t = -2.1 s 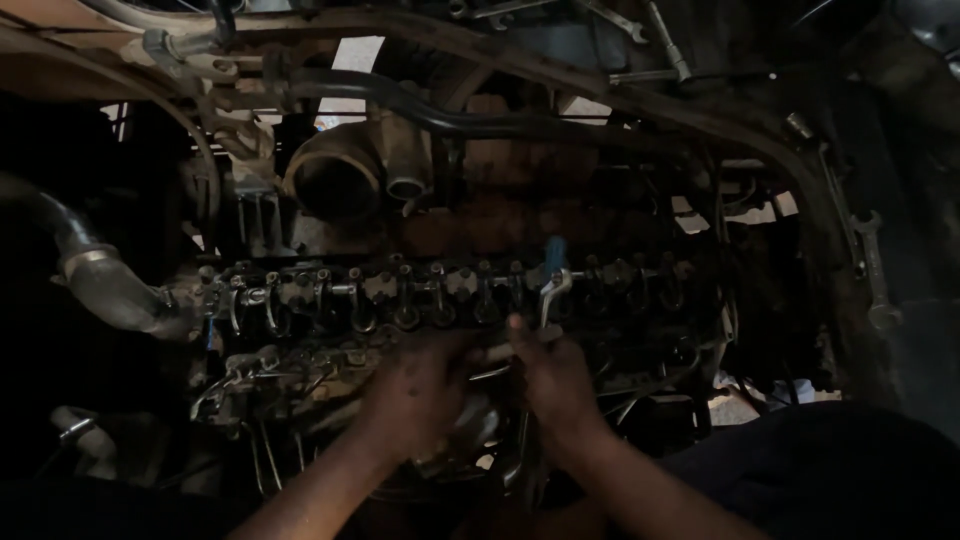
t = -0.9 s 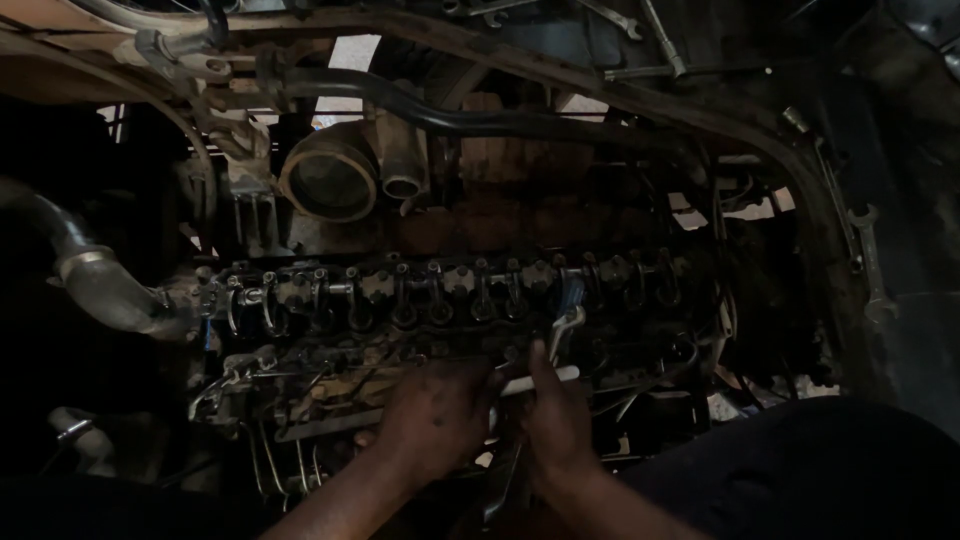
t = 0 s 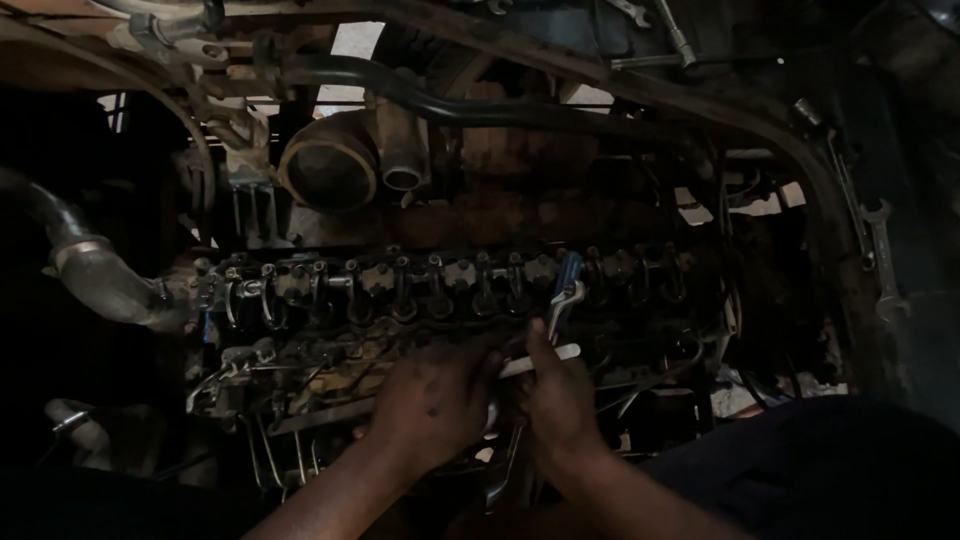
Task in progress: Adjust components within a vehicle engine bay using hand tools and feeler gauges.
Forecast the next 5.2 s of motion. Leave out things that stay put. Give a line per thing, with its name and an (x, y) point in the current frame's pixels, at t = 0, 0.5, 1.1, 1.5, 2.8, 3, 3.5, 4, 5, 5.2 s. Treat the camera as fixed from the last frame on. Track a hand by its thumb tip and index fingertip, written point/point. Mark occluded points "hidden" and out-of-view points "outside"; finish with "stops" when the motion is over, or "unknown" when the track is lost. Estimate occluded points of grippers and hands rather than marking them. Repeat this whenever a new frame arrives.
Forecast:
left hand: (492, 363)/(503, 344) (495, 372)/(501, 342) (496, 375)/(487, 378) (498, 375)/(494, 373) (495, 375)/(492, 364) (492, 375)/(489, 372) (492, 377)/(482, 381) (493, 377)/(503, 345) stops
right hand: (541, 324)/(531, 372) (536, 333)/(525, 381) (536, 338)/(522, 385) (534, 341)/(524, 391) (531, 339)/(519, 383) (530, 339)/(518, 389) (530, 338)/(514, 386) (530, 338)/(523, 393) (530, 336)/(518, 388) (529, 335)/(517, 383)

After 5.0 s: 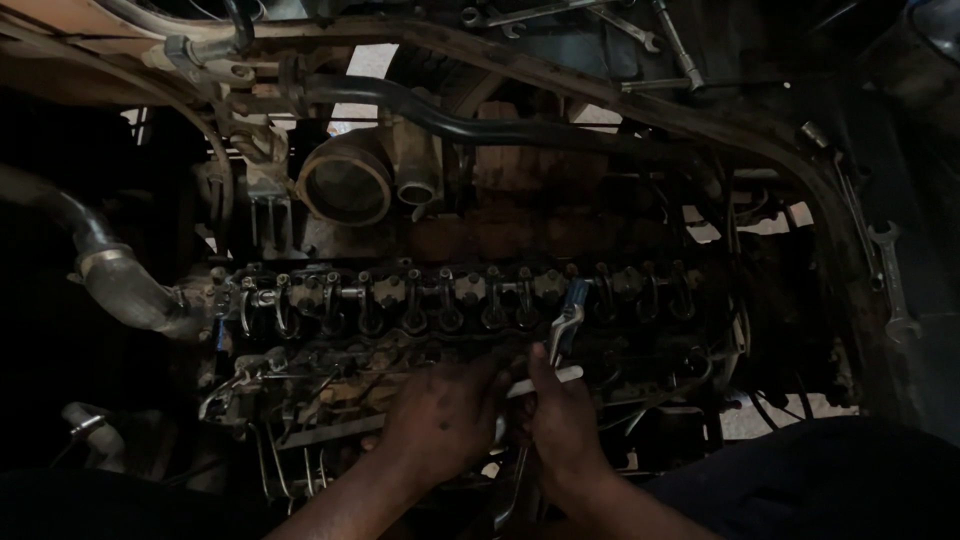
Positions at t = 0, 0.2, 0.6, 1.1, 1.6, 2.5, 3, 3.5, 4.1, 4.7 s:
blue-handled screwdriver: (574, 299) (577, 294) (576, 293) (575, 296) (573, 297) (574, 296) (572, 296) (573, 291) (550, 256) (631, 230)
silver ring spanner: (543, 390) (545, 385) (544, 384) (544, 388) (544, 389) (545, 388) (543, 389) (544, 385) (543, 342) (595, 315)
long steel feeler gauge strip: (483, 396) (487, 394) (487, 393) (484, 396) (484, 397) (485, 396) (485, 397) (485, 393) (493, 360) (513, 325)
long steel feeler gauge strip: (402, 417) (406, 414) (404, 415) (405, 417) (406, 418) (406, 419) (406, 419) (405, 416) (418, 383) (470, 323)
left hand: (503, 380)/(510, 357) (503, 379)/(509, 358) (501, 380)/(505, 363) (500, 381)/(510, 358) (501, 380)/(505, 369) (503, 382)/(512, 350) (501, 381)/(509, 358) (499, 382)/(507, 355) (488, 348)/(479, 352) (492, 331)/(471, 352)
right hand: (541, 348)/(529, 399) (540, 347)/(528, 394) (540, 347)/(530, 399) (539, 348)/(518, 395) (538, 350)/(526, 402) (539, 349)/(530, 400) (538, 348)/(522, 393) (538, 344)/(525, 388) (526, 314)/(531, 363) (563, 291)/(567, 338)

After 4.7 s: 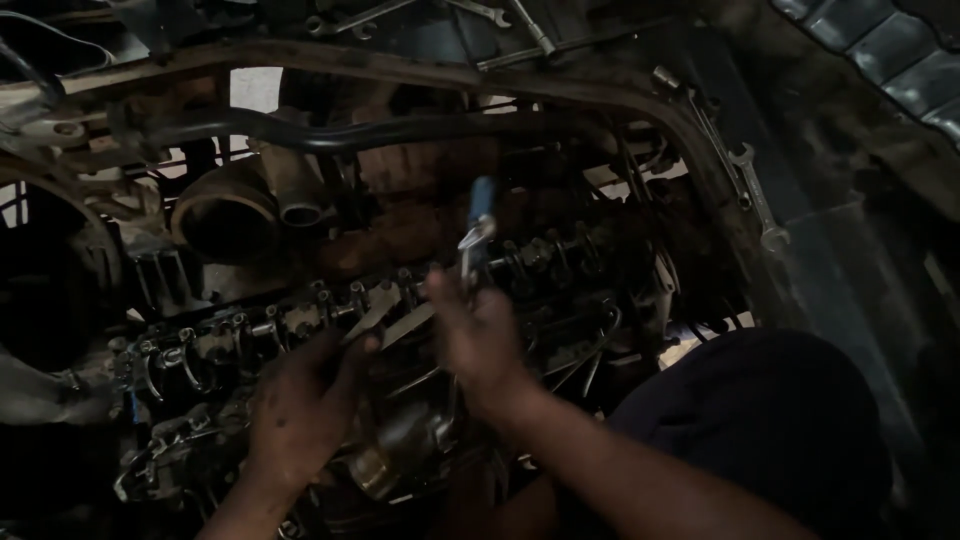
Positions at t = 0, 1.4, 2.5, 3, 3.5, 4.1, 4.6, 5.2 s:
blue-handled screwdriver: (480, 210) (465, 204) (408, 222) (395, 237) (417, 232) (422, 237) (416, 238) (421, 224)
silver ring spanner: (466, 300) (467, 308) (424, 332) (411, 333) (422, 338) (425, 345) (422, 337) (425, 327)
long steel feeler gauge strip: (394, 330) (424, 502) (379, 348) (372, 369) (374, 354) (377, 374) (379, 386) (379, 374)
long steel feeler gauge strip: (348, 339) (378, 526) (354, 374) (357, 381) (354, 362) (360, 378) (359, 389) (356, 376)
left hand: (369, 341)/(360, 367) (751, 518)/(701, 473) (371, 330)/(376, 306) (348, 387)/(374, 345) (366, 351)/(366, 336) (381, 355)/(376, 348) (376, 351)/(375, 342) (370, 332)/(372, 329)
right hand: (429, 284)/(446, 329) (441, 260)/(452, 295) (394, 306)/(408, 343) (389, 334)/(362, 334) (392, 312)/(387, 348) (392, 322)/(388, 351) (389, 317)/(407, 358) (391, 310)/(380, 331)

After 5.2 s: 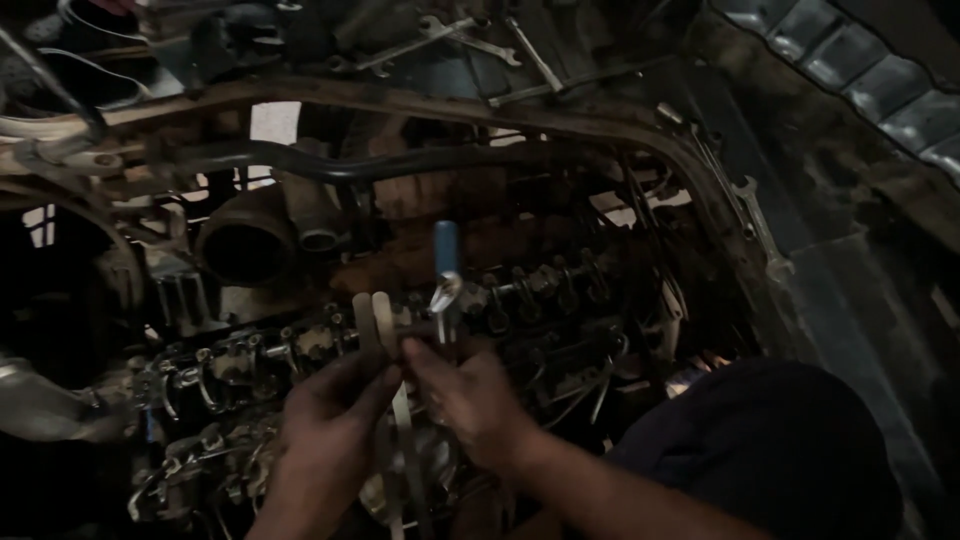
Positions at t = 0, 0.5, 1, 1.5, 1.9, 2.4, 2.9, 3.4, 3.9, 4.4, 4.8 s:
blue-handled screwdriver: (447, 258) (455, 269) (440, 269) (438, 267) (443, 270) (442, 278) stops
long steel feeler gauge strip: (401, 405) (365, 388) (372, 397) (374, 399) (374, 399) (372, 408) (374, 407) (379, 407) stops
long steel feeler gauge strip: (378, 405) (346, 390) (351, 401) (353, 403) (351, 404) (351, 412) (353, 411) (358, 410) stops
left hand: (393, 363)/(395, 358) (360, 355)/(366, 338) (373, 356)/(370, 352) (375, 356)/(373, 348) (377, 359)/(376, 351) (377, 364)/(380, 361) (375, 363)/(379, 358) (378, 365)/(385, 352) (379, 359)/(381, 353) stops
right hand: (414, 342)/(403, 363) (414, 352)/(406, 352) (397, 366)/(404, 381) (394, 367)/(398, 380) (392, 372)/(400, 387) (392, 377)/(397, 386) (392, 377)/(392, 386) (391, 372)/(387, 377) (390, 373)/(394, 382) stops

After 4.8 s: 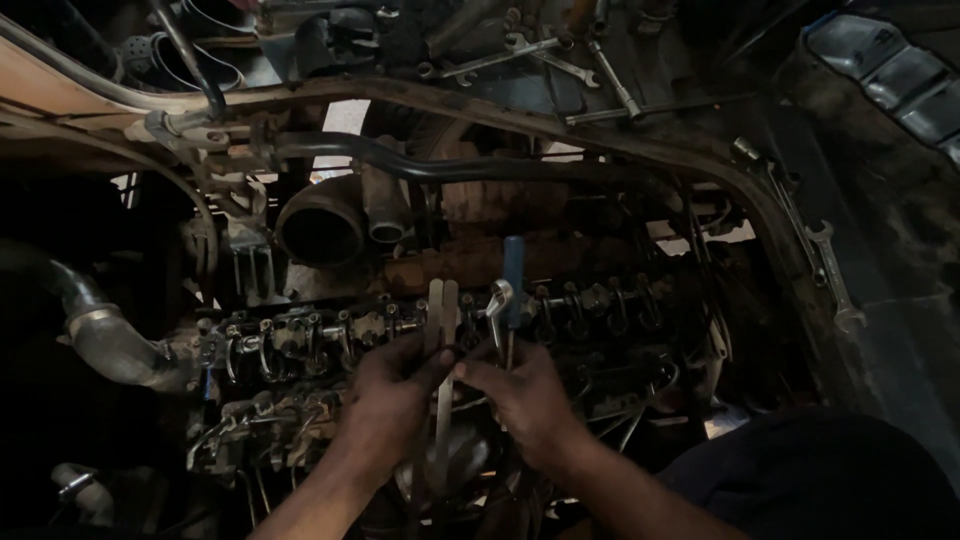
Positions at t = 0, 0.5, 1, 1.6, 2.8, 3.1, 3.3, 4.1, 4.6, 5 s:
blue-handled screwdriver: (513, 280) (515, 283) (513, 283) (514, 286) (501, 274) (548, 268) (556, 269) (540, 274) (527, 267) (464, 311)
silver ring spanner: (499, 363) (499, 366) (497, 367) (498, 370) (510, 386) (533, 392) (537, 396) (532, 391) (518, 345) (474, 381)
long steel feeler gauge strip: (446, 388) (445, 392) (444, 393) (446, 397) (418, 393) (426, 393) (434, 395) (432, 394) (423, 409) (431, 386)
long steel feeler gauge strip: (426, 388) (426, 392) (426, 394) (428, 397) (414, 389) (435, 385) (446, 386) (453, 385) (401, 349) (371, 296)
left hand: (453, 347)/(445, 344) (455, 349)/(452, 348) (449, 353)/(451, 346) (452, 352)/(457, 351) (425, 330)/(441, 336) (496, 391)/(504, 375) (504, 383)/(520, 390) (499, 390)/(502, 395) (424, 309)/(436, 345) (376, 281)/(410, 313)
right hand: (459, 367)/(462, 376) (460, 368)/(464, 378) (457, 366)/(459, 377) (460, 372)/(460, 378) (492, 361)/(477, 389) (551, 357)/(541, 401) (558, 355)/(546, 400) (546, 358)/(534, 402) (487, 330)/(469, 359) (450, 382)/(445, 399)

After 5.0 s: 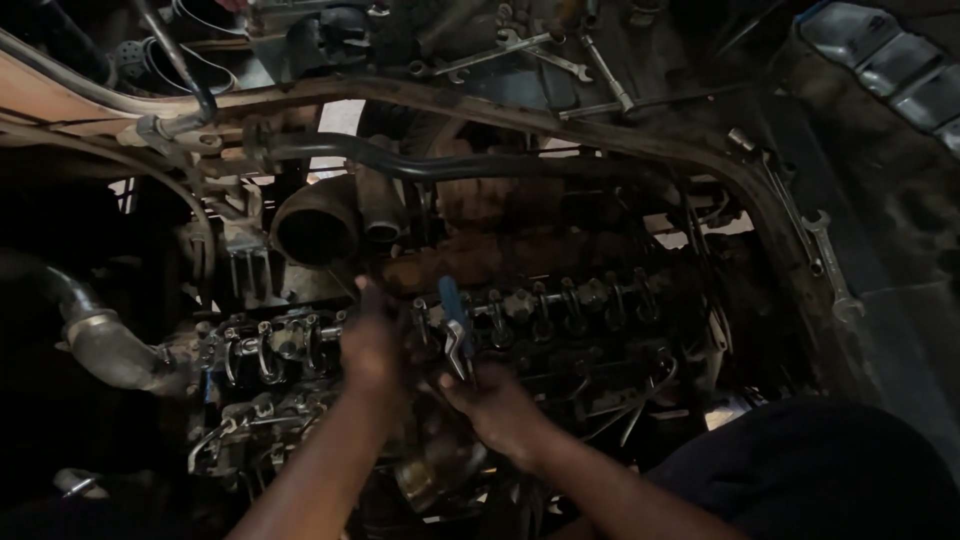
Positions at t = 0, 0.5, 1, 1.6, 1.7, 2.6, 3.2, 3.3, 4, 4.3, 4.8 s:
blue-handled screwdriver: (451, 305) (577, 234) (554, 248) (540, 254) (539, 252) (511, 264) (511, 264) (497, 272) (490, 290) (502, 280) (527, 270)
silver ring spanner: (463, 375) (557, 302) (543, 313) (532, 316) (531, 314) (511, 328) (512, 329) (501, 334) (502, 347) (509, 337) (529, 327)
long steel feeler gauge strip: (420, 381) (509, 213) (483, 228) (470, 239) (468, 238) (438, 263) (443, 266) (431, 279) (437, 293) (450, 281) (472, 263)
left hand: (361, 278)/(396, 309) (394, 300)/(391, 293) (425, 318)/(402, 318) (418, 310)/(409, 308) (417, 315)/(409, 314) (395, 313)/(388, 311) (402, 302)/(388, 304) (406, 301)/(391, 301) (406, 321)/(384, 313) (397, 312)/(393, 316) (400, 302)/(394, 305)
right hand: (439, 376)/(435, 393) (527, 284)/(521, 312) (515, 304)/(509, 328) (507, 312)/(499, 334) (507, 312)/(497, 333) (487, 329)/(481, 348) (488, 329)/(484, 347) (478, 334)/(480, 351) (485, 347)/(491, 352) (493, 338)/(503, 341) (512, 327)/(520, 328)

